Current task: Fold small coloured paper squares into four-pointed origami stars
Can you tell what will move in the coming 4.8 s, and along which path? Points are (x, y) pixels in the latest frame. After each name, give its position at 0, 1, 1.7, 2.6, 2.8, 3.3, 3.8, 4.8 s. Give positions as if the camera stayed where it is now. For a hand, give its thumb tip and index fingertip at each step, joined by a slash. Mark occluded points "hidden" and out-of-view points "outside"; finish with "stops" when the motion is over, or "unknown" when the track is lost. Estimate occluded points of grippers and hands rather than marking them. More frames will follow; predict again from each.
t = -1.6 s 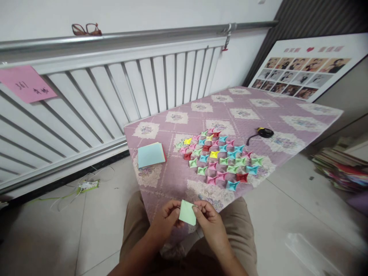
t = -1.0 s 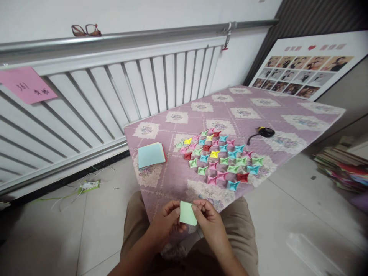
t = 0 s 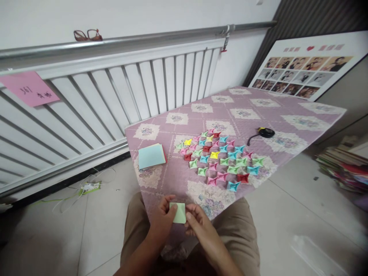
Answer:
left hand: (179, 204)/(176, 199) (178, 213)/(179, 210) (175, 207)/(177, 205) (175, 210)/(174, 213) (174, 211)/(173, 214) (174, 213)/(173, 215) (177, 223)/(181, 212) unknown
right hand: (185, 212)/(183, 210) (187, 209)/(187, 213) (187, 208)/(186, 208) (188, 210)/(186, 215) (189, 212)/(186, 216) (186, 213)/(184, 215) (190, 221)/(183, 214) unknown

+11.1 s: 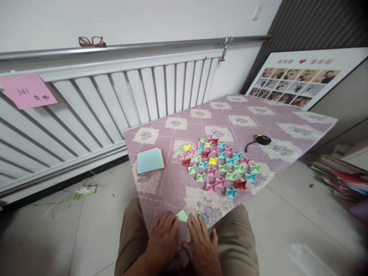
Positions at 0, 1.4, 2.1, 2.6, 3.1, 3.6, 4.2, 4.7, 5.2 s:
light green origami paper: (182, 216) (180, 217) (179, 210) (180, 191) (185, 192) (183, 194) (182, 199) (183, 196) (183, 191)
left hand: (175, 233)/(178, 219) (168, 231)/(175, 217) (163, 225)/(169, 211) (180, 191)/(178, 193) (183, 189)/(180, 193) (183, 191)/(180, 194) (181, 195)/(177, 199) (185, 201)/(185, 196) (184, 195)/(182, 198)
right hand: (189, 241)/(185, 221) (187, 221)/(183, 217) (187, 210)/(183, 212) (182, 188)/(181, 196) (185, 189)/(185, 192) (187, 194)/(185, 196) (186, 201)/(181, 201) (186, 200)/(185, 202) (186, 194)/(185, 195)

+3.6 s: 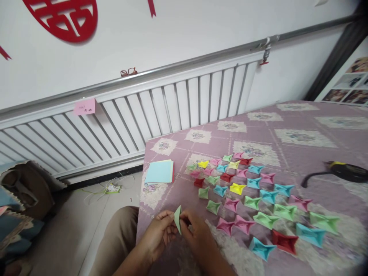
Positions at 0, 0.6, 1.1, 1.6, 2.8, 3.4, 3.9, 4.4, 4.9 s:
left hand: (176, 214)/(175, 218) (174, 219)/(170, 223) (176, 228)/(178, 223) (179, 220)/(176, 224) (184, 224)/(181, 232) (186, 226)/(183, 233) (182, 229)/(182, 234) (184, 229)/(185, 233) (185, 226)/(184, 235)
right hand: (182, 221)/(179, 222) (180, 230)/(172, 227) (180, 228)/(178, 230) (180, 219)/(179, 221) (183, 216)/(183, 221) (186, 213)/(190, 212) (185, 215)/(186, 222) stops

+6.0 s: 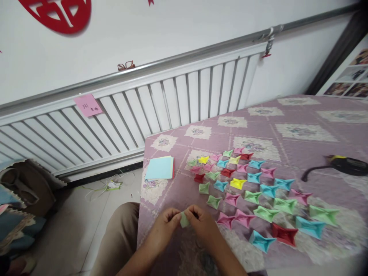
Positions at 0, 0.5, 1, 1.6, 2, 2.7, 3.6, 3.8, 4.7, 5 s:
light green origami paper: (184, 220) (179, 212) (179, 211) (180, 214) (181, 219) (183, 225) (177, 225) stops
left hand: (182, 216)/(181, 222) (181, 216)/(177, 223) (186, 214)/(181, 220) (184, 216)/(179, 221) (184, 219)/(180, 225) (179, 223)/(179, 222) (169, 224)/(173, 224) stops
right hand: (186, 210)/(188, 219) (184, 212)/(184, 218) (184, 214)/(187, 222) (184, 212)/(187, 219) (185, 213)/(186, 219) (184, 215)/(184, 220) (182, 224)/(178, 222) (181, 223)/(178, 222) (181, 223)/(179, 224) (181, 224)/(180, 228)

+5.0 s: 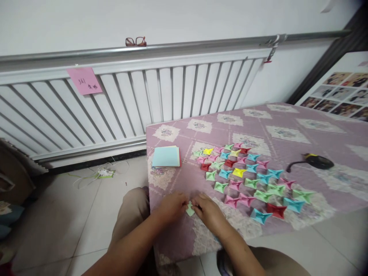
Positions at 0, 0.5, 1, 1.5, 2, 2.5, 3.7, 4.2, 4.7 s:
light green origami paper: (190, 209) (190, 209) (190, 208) (190, 209) (191, 208) (190, 208) (191, 208) (193, 210) (192, 223)
left hand: (185, 205)/(187, 207) (185, 208)/(186, 212) (186, 212)/(186, 213) (185, 216)/(190, 211) (185, 215)/(191, 211) (185, 218)/(191, 211) (186, 208)/(185, 205) (186, 209)/(188, 207) (187, 221)/(186, 224)
right hand: (195, 206)/(195, 209) (195, 207)/(194, 212) (195, 212)/(193, 216) (199, 216)/(191, 209) (198, 217)/(191, 209) (199, 218)/(191, 207) (196, 210)/(195, 200) (195, 213)/(193, 210) (198, 227)/(194, 225)

